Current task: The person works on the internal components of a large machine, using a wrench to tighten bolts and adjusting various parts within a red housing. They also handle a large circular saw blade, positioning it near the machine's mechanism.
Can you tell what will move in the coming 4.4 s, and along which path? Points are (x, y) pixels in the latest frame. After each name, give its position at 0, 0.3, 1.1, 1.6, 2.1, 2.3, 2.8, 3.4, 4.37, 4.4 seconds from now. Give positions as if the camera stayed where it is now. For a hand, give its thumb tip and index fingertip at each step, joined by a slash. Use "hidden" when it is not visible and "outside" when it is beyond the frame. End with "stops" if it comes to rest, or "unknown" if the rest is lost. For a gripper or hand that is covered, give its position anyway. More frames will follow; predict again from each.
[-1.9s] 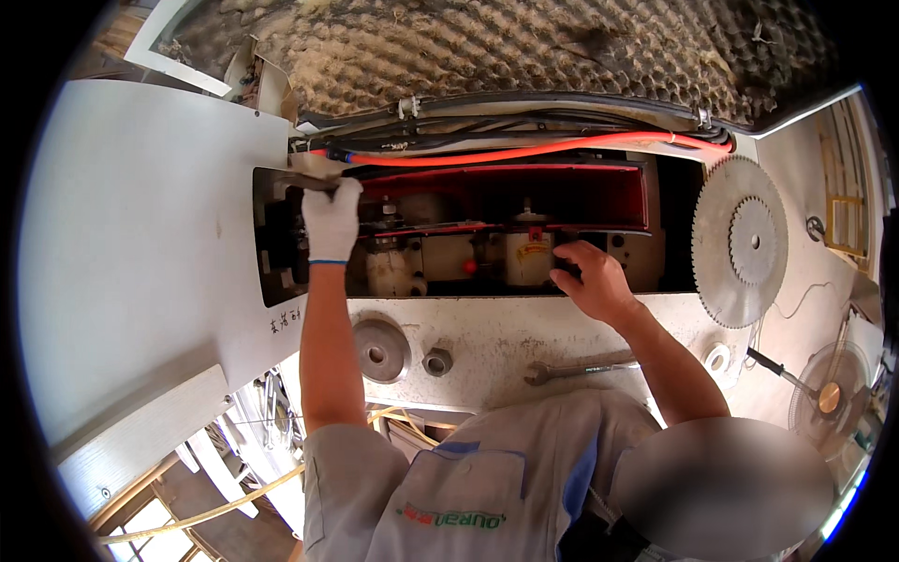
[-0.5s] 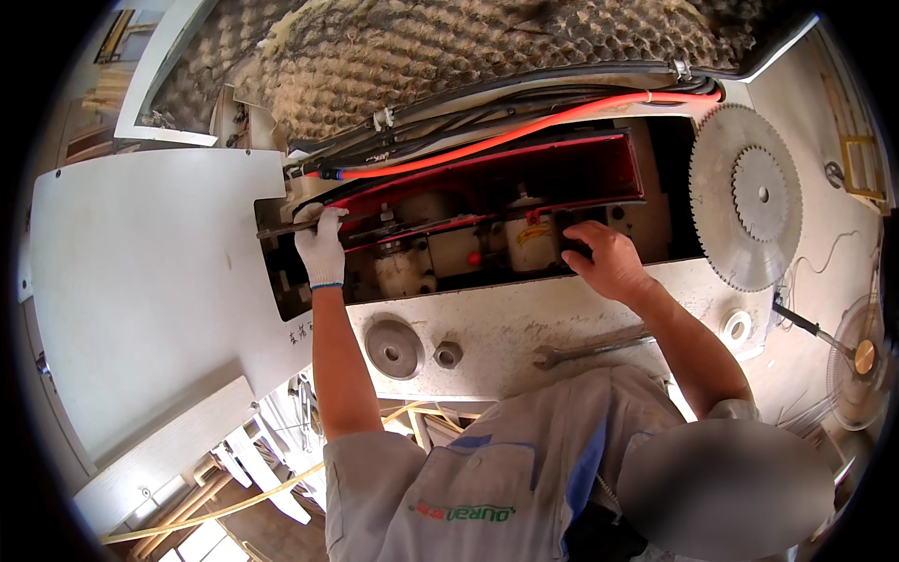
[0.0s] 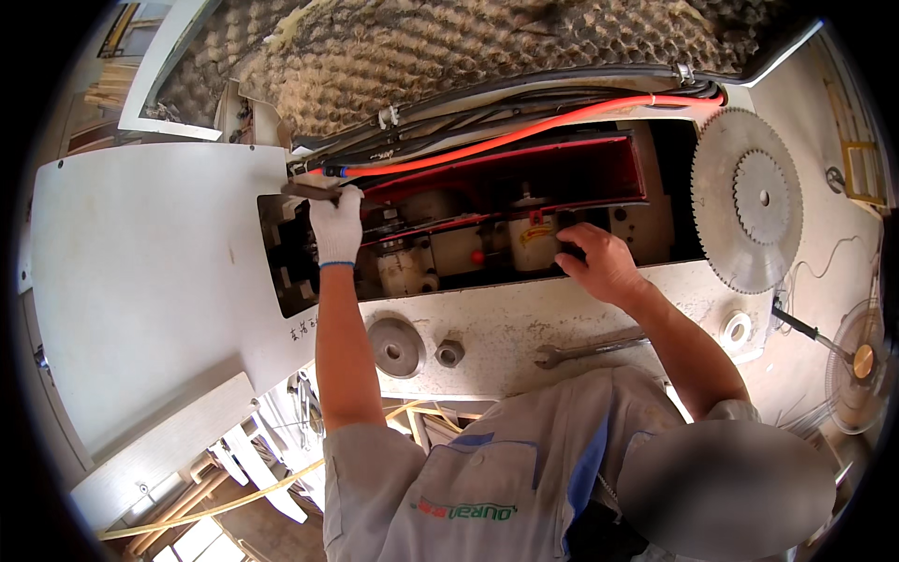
dark flat ring wrench: (315, 194) (325, 186) (303, 214) (315, 196) (332, 193) (362, 190) (439, 172) (443, 186) (410, 192) (415, 190)
left hand: (353, 189)/(347, 186) (356, 185)/(351, 184) (317, 201)/(314, 199) (352, 191)/(342, 189) (365, 189)/(350, 183) (386, 185)/(361, 180) (443, 182)/(427, 175) (375, 232)/(369, 225) (379, 227)/(376, 228) (380, 226)/(377, 228)
right hand: (564, 258)/(565, 238) (574, 255)/(576, 235) (571, 256)/(571, 237) (571, 255)/(573, 235) (571, 254)/(572, 235) (570, 253)/(570, 233) (463, 184)/(454, 170) (485, 184)/(494, 174) (440, 176)/(446, 175) (446, 176)/(453, 175)

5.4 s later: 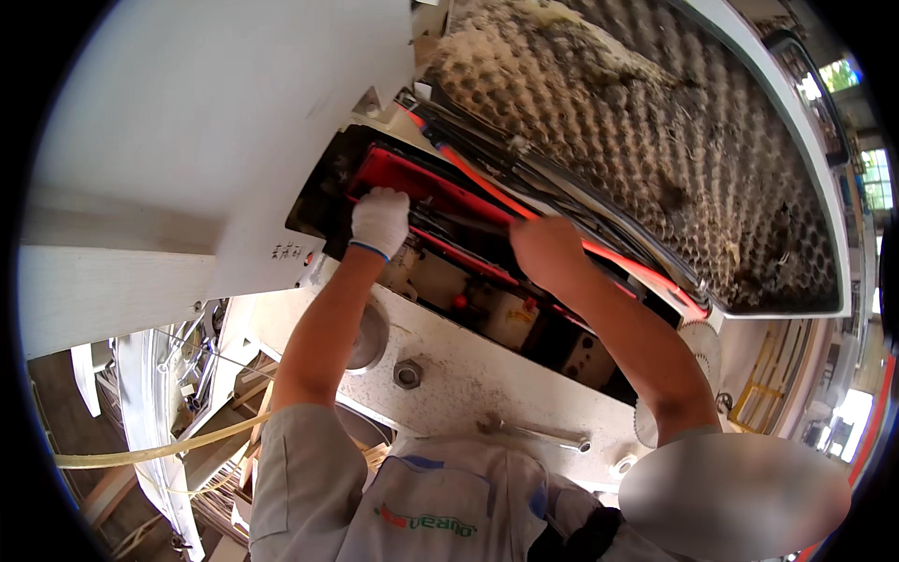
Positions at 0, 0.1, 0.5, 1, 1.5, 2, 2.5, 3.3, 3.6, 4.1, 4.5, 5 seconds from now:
dark flat ring wrench: (485, 226) (464, 218) (452, 163) (354, 124) (372, 128) (368, 134) (400, 149) (410, 161) hidden hidden hidden hidden
silver combination wrench: (535, 434) (535, 434) (535, 434) (535, 434) (550, 357) (462, 199) (435, 166) hidden hidden hidden hidden hidden
left hand: (397, 210)/(395, 210) (387, 210)/(385, 208) (466, 189)/(445, 154) (384, 131)/(375, 127) (395, 134)/(382, 126) (396, 144)/(384, 133) (427, 156)/(416, 142) (434, 187)/(434, 170) (457, 194)/(472, 181) (512, 200)/(512, 213) (521, 208)/(516, 217) (527, 225)/(518, 224)
right hand: (526, 245)/(528, 244) (507, 236)/(510, 239) (454, 183)/(461, 177) (558, 429)/(561, 414) (570, 388)/(573, 387) (493, 219)/(495, 220) (443, 154)/(438, 151) (413, 121)/(409, 138) (432, 165)/(434, 171) (513, 207)/(525, 193) (510, 219)/(516, 226) (504, 255)/(525, 248)

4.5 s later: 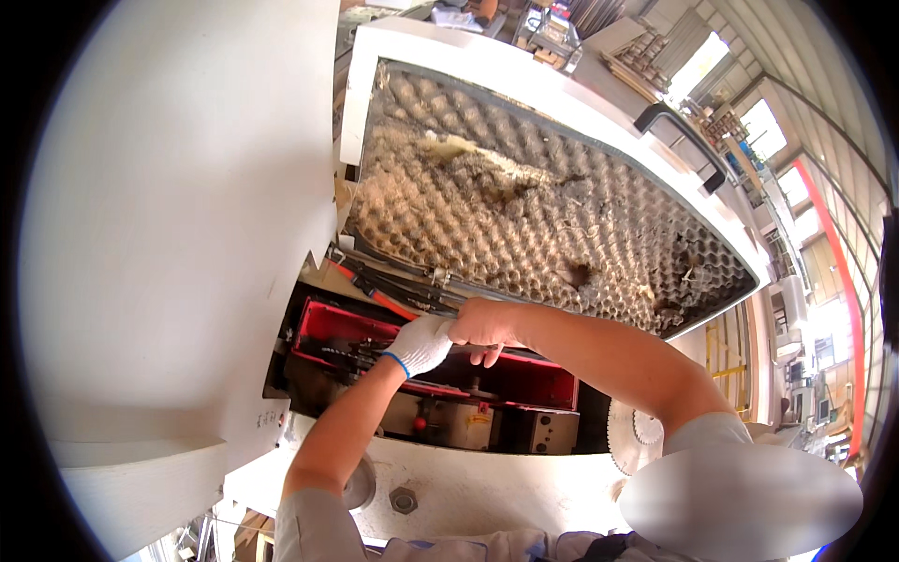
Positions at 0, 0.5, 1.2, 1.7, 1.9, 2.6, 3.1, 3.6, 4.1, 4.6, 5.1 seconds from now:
dark flat ring wrench: hidden hidden (446, 337) (446, 361) (437, 366) (424, 359) (448, 366) (539, 488) stops
silver combination wrench: hidden hidden (399, 326) (357, 323) (334, 319) (339, 318) (393, 323) (524, 484) (534, 516) stops
round metal flange disc: (360, 483) (360, 483) (360, 483) (360, 483) (360, 483) (360, 483) (360, 483) (360, 483) (347, 485) (347, 480) (407, 484)
large hex nut: (403, 500) (403, 500) (403, 500) (403, 500) (403, 500) (403, 500) (403, 500) (403, 500) (403, 500) (410, 493) (450, 505)
left hand: (458, 327)/(453, 335) (466, 340)/(456, 340) (443, 312)/(437, 315) (328, 262)/(337, 294) (283, 260)/(294, 287) (286, 264)/(290, 288) (320, 267)/(314, 306) (460, 430)/(457, 456) (373, 481)/(350, 464) (412, 489)/(369, 453) (440, 483)/(396, 454)
right hand: (453, 341)/(459, 345) (454, 372)/(471, 360) (467, 363)/(469, 351) (477, 369)/(477, 364) (472, 378)/(470, 373) (435, 361)/(464, 374) (459, 379)/(484, 379) (568, 505)/(586, 489) (511, 502)/(514, 483) (516, 510)/(509, 499) (505, 494)/(508, 474)

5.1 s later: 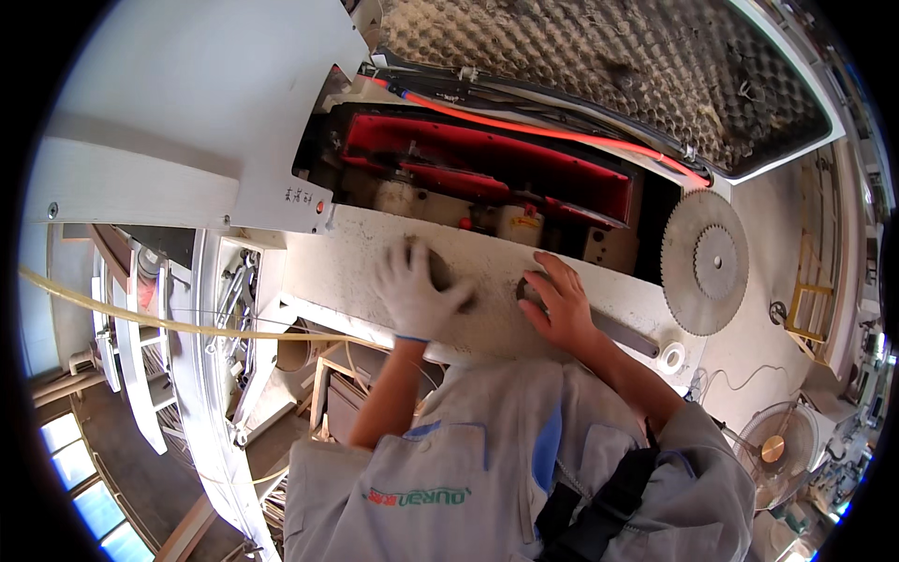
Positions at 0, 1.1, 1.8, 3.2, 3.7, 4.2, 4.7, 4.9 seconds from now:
round metal flange disc: (426, 273) (466, 302) stops
large hex nut: (465, 301) (518, 326) stops
left hand: (463, 280)/(419, 242) (374, 221)/(353, 210) (379, 220)/(355, 211) (385, 211)/(359, 204) stops
right hand: (527, 302)/(530, 274) (400, 152)/(409, 155) (420, 156)/(416, 148) (396, 135)/(412, 144) (411, 142)/(415, 148) (415, 145)/(416, 144) unknown

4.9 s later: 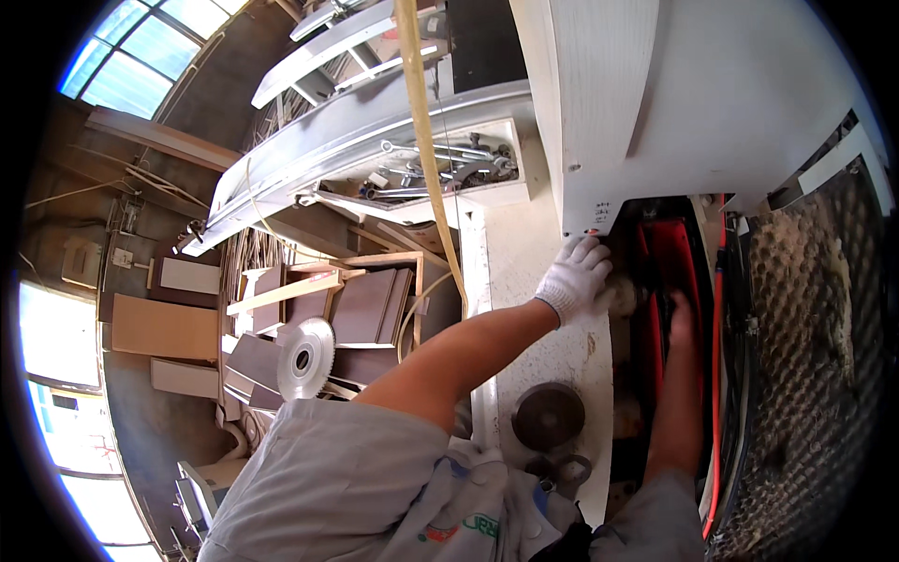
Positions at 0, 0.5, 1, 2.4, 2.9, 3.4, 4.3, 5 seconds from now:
small steel arbor nut: hidden (671, 289) (661, 293) (644, 283) (649, 293) (650, 285) stops
left hand: (610, 292)/(608, 263) (610, 283)/(609, 260) (605, 282)/(606, 262) (598, 279)/(600, 260) (595, 278)/(598, 261) (594, 277)/(598, 260) (598, 283)/(601, 265) (591, 279)/(594, 262)

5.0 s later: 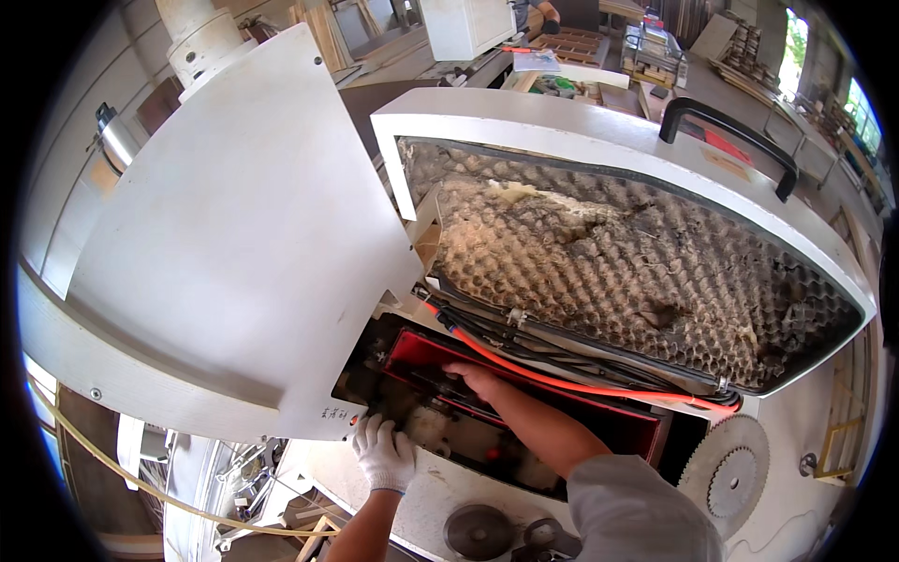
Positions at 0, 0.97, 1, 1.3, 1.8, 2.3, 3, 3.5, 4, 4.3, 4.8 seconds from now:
right hand: (440, 370)/(440, 375) (436, 364)/(436, 375) (439, 364)/(439, 373) (438, 366)/(442, 370) (437, 369)/(440, 372) (444, 364)/(444, 370) (439, 363)/(438, 371) (439, 364)/(439, 370) (445, 353)/(439, 358) stops

